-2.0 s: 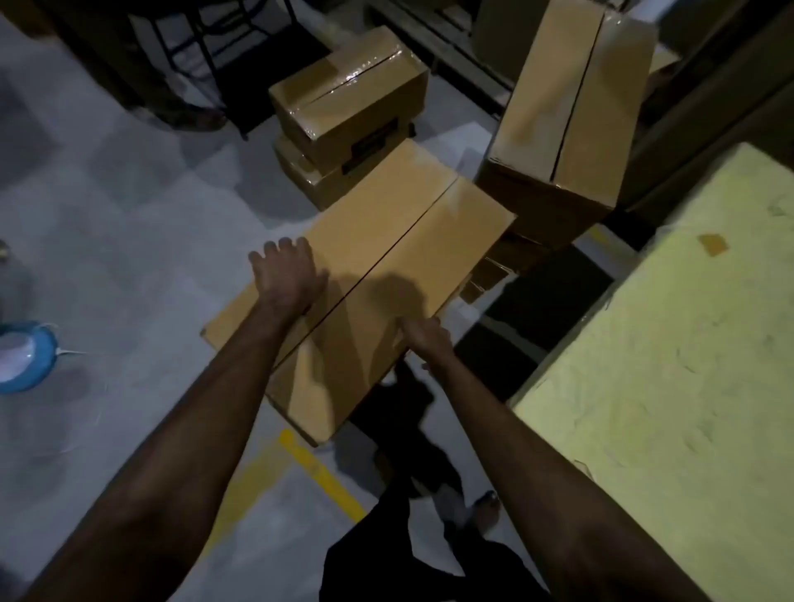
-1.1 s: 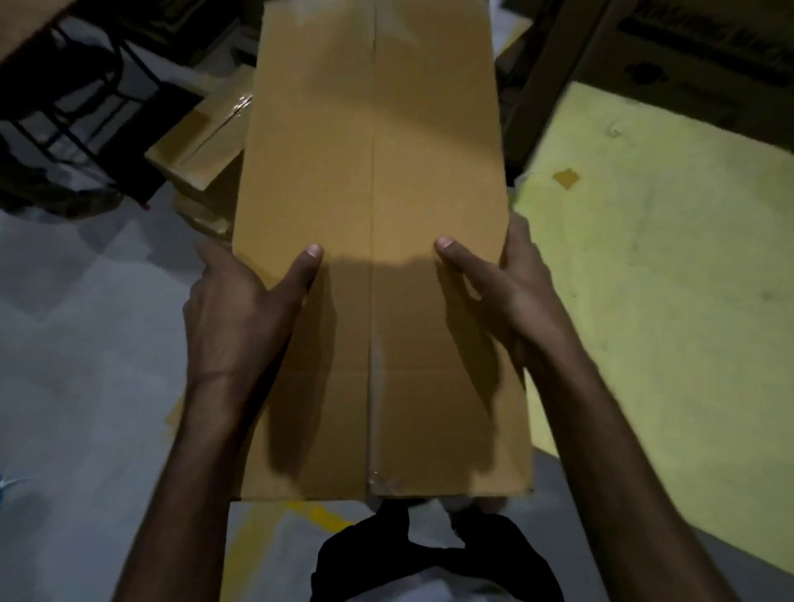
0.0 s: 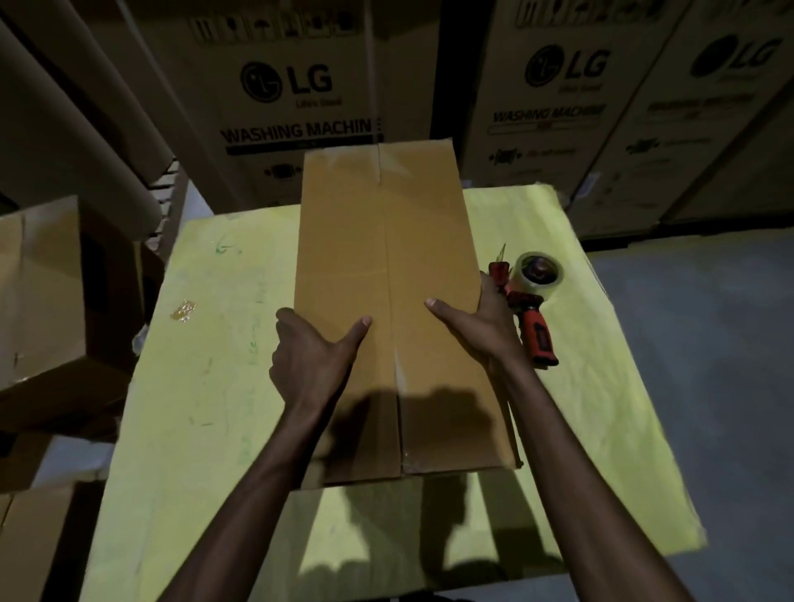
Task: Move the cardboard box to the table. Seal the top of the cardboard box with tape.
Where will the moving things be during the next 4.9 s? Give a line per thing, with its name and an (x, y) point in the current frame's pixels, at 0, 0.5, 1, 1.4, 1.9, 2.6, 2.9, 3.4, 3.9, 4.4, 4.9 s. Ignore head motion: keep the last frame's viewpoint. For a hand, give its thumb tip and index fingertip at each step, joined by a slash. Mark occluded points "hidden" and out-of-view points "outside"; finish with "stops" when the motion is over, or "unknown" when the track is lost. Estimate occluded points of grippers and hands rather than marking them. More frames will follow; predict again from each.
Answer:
long brown cardboard box: (391, 304) (398, 312) (409, 311) stops
red tape dispenser with clear tape roll: (526, 298) (526, 298) (523, 293) (536, 268) (542, 243) (480, 292) (473, 303) (468, 283) (415, 230) (435, 142) (441, 130)
left hand: (367, 315)/(304, 322) (364, 325)/(285, 292) (358, 310)/(302, 275) (428, 278)/(411, 250) (436, 201)/(453, 204) (348, 226)/(389, 305) (356, 237)/(388, 305) (336, 265)/(354, 300) (353, 190)/(356, 197) (386, 142)/(397, 219) (370, 181)/(389, 180)
right hand: (427, 296)/(462, 272) (471, 284)/(481, 283) (518, 318)/(537, 326) (525, 286)/(519, 290) (518, 303)/(522, 286) (450, 363)/(487, 305) (448, 373)/(488, 311) (449, 354)/(475, 325) (407, 298)/(437, 278) (424, 209)/(444, 197) (431, 197)/(454, 185)

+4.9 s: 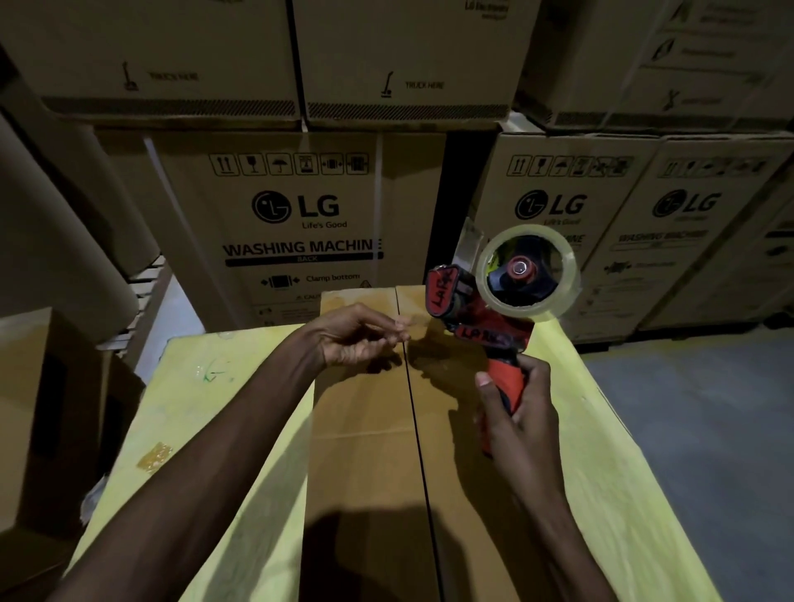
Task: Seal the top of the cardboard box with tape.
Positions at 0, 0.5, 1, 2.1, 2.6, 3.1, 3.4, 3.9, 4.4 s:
red tape dispenser with clear tape roll: (498, 315) (472, 323) (446, 288) (416, 272) (414, 283) (404, 285) (400, 276) (404, 294) (410, 317)
left hand: (401, 338)/(414, 328) (388, 314)/(400, 316) (395, 272)/(408, 265) (381, 272)/(398, 255) (387, 282)/(394, 277) (379, 283)/(376, 295) (374, 291)/(365, 303) (382, 295)/(371, 305) (401, 319)/(407, 312)
right hand: (483, 376)/(503, 360) (462, 378)/(483, 365) (436, 340)/(459, 320) (409, 323)/(430, 302) (405, 331)/(428, 308) (398, 333)/(421, 307) (399, 320)/(417, 293) (402, 347)/(418, 318) (406, 364)/(430, 341)

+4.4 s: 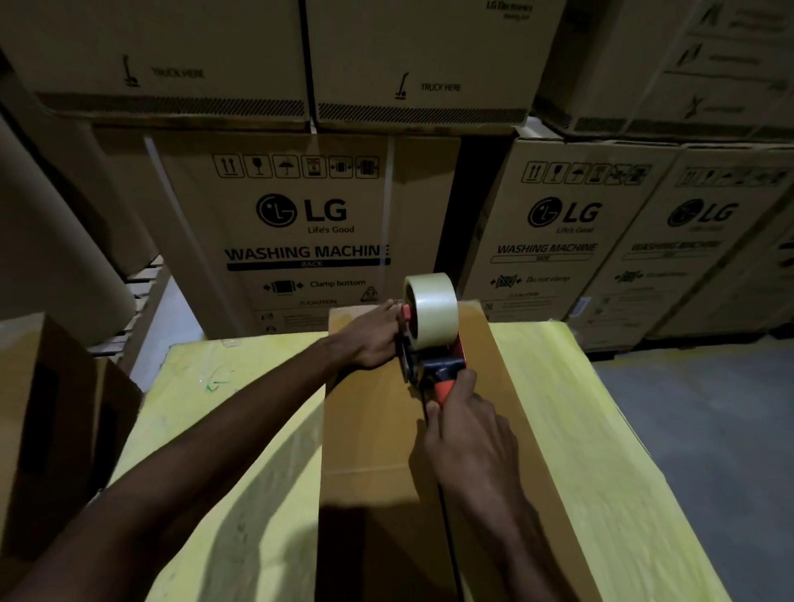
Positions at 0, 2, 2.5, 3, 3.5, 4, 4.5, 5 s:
red tape dispenser with clear tape roll: (433, 341) (452, 525) (464, 600) outside outside outside outside outside
left hand: (417, 338)/(423, 329) (442, 417)/(454, 358) (448, 444)/(459, 374) (432, 515)/(443, 463) (453, 536)/(478, 463) (464, 543)/(478, 459) outside/(494, 539) outside/(499, 527)
right hand: (429, 395)/(455, 368) outside/(480, 572) outside outside outside outside outside outside

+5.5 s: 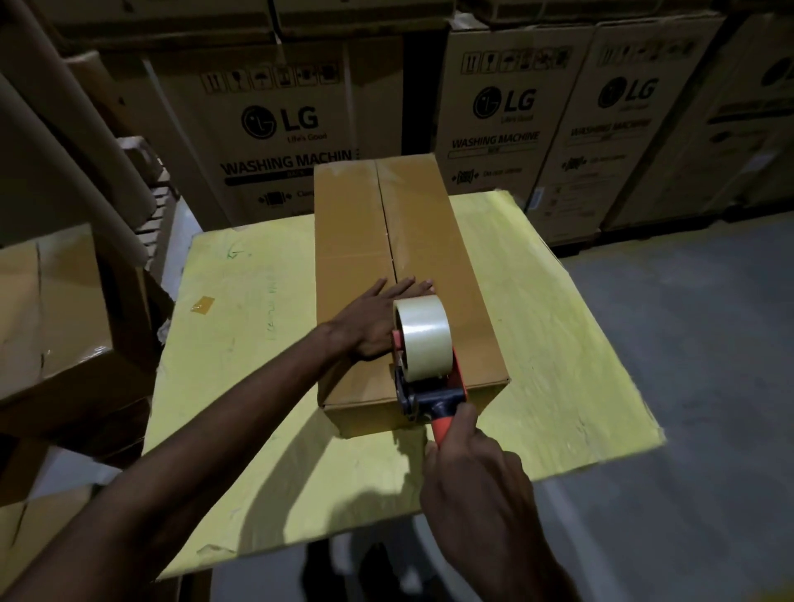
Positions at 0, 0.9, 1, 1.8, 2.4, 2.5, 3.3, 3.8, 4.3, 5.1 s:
red tape dispenser with clear tape roll: (428, 372) (435, 436) (434, 442) (435, 458) (454, 483) (452, 482) (447, 495) (443, 490) (451, 493) (442, 482)
left hand: (418, 338)/(430, 289) (416, 333)/(428, 300) (415, 336)/(426, 300) (412, 382)/(430, 337) (416, 376)/(442, 358) (417, 379)/(443, 362) (416, 383)/(440, 361) (365, 393)/(369, 424) (410, 435)/(421, 435) (405, 419)/(414, 422)
right hand: (436, 426)/(453, 389) (418, 514)/(454, 478) (427, 499)/(469, 446) (419, 526)/(439, 499) (436, 551)/(464, 515) (436, 551)/(463, 517) (437, 564)/(463, 530) (431, 553)/(457, 518) (435, 553)/(455, 522) (426, 550)/(458, 517)

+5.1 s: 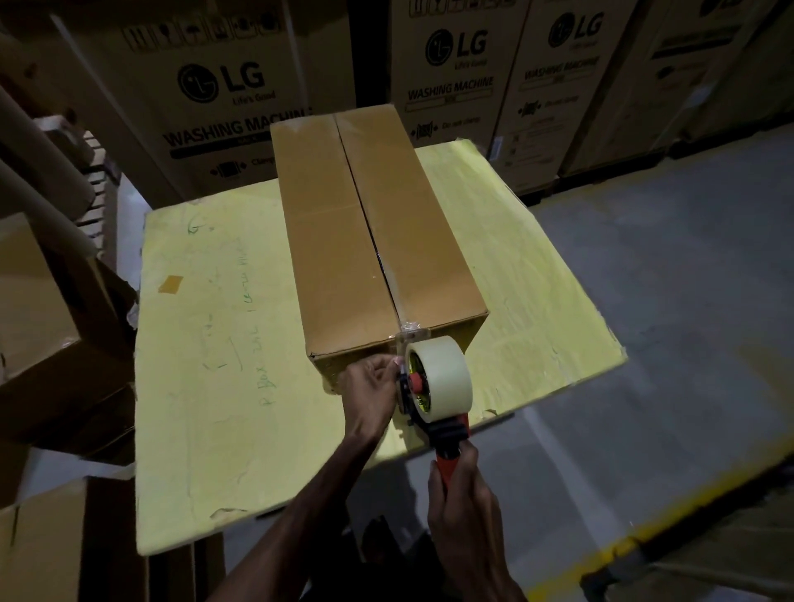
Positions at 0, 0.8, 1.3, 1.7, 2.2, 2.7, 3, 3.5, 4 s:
red tape dispenser with clear tape roll: (437, 407) (442, 398) (452, 400) (453, 398) (452, 394) (471, 427) (477, 424) (491, 438) (491, 431)
left hand: (395, 358)/(404, 359) (394, 353)/(398, 351) (403, 357)/(404, 354) (402, 361)/(403, 352) (400, 358)/(400, 348) (410, 320)/(414, 320) (412, 361)/(420, 364) (412, 383)/(415, 387) (419, 375)/(412, 379)
right hand: (429, 466)/(454, 434) (424, 458)/(457, 432) (428, 453)/(448, 443) (431, 451)/(446, 446) (430, 442)/(442, 442) (453, 452)/(466, 468) (461, 452)/(471, 463) (478, 466)/(486, 476) (476, 460)/(482, 468)

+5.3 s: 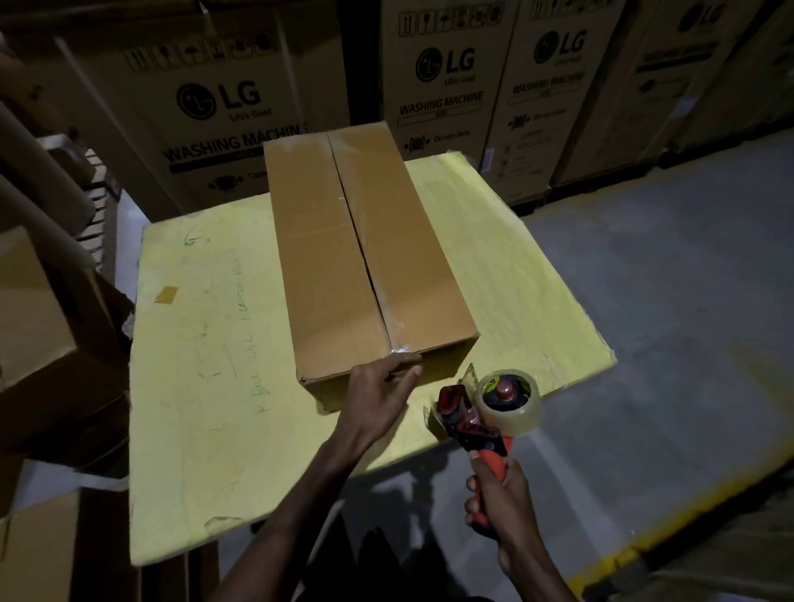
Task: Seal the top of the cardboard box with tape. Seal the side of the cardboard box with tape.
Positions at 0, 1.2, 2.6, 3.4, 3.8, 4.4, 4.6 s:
red tape dispenser with clear tape roll: (486, 426) (582, 420) (354, 311) (320, 334) (318, 345) (320, 342) (319, 337)
left hand: (418, 367)/(420, 354) (437, 357)/(451, 394) (294, 351)/(297, 339) (268, 380)/(276, 369) (282, 393)/(280, 376) (325, 405)/(294, 379) (340, 395)/(299, 380)
right hand: (469, 452)/(479, 463) (579, 522)/(565, 470) (400, 347)/(391, 314) (380, 356)/(360, 323) stops

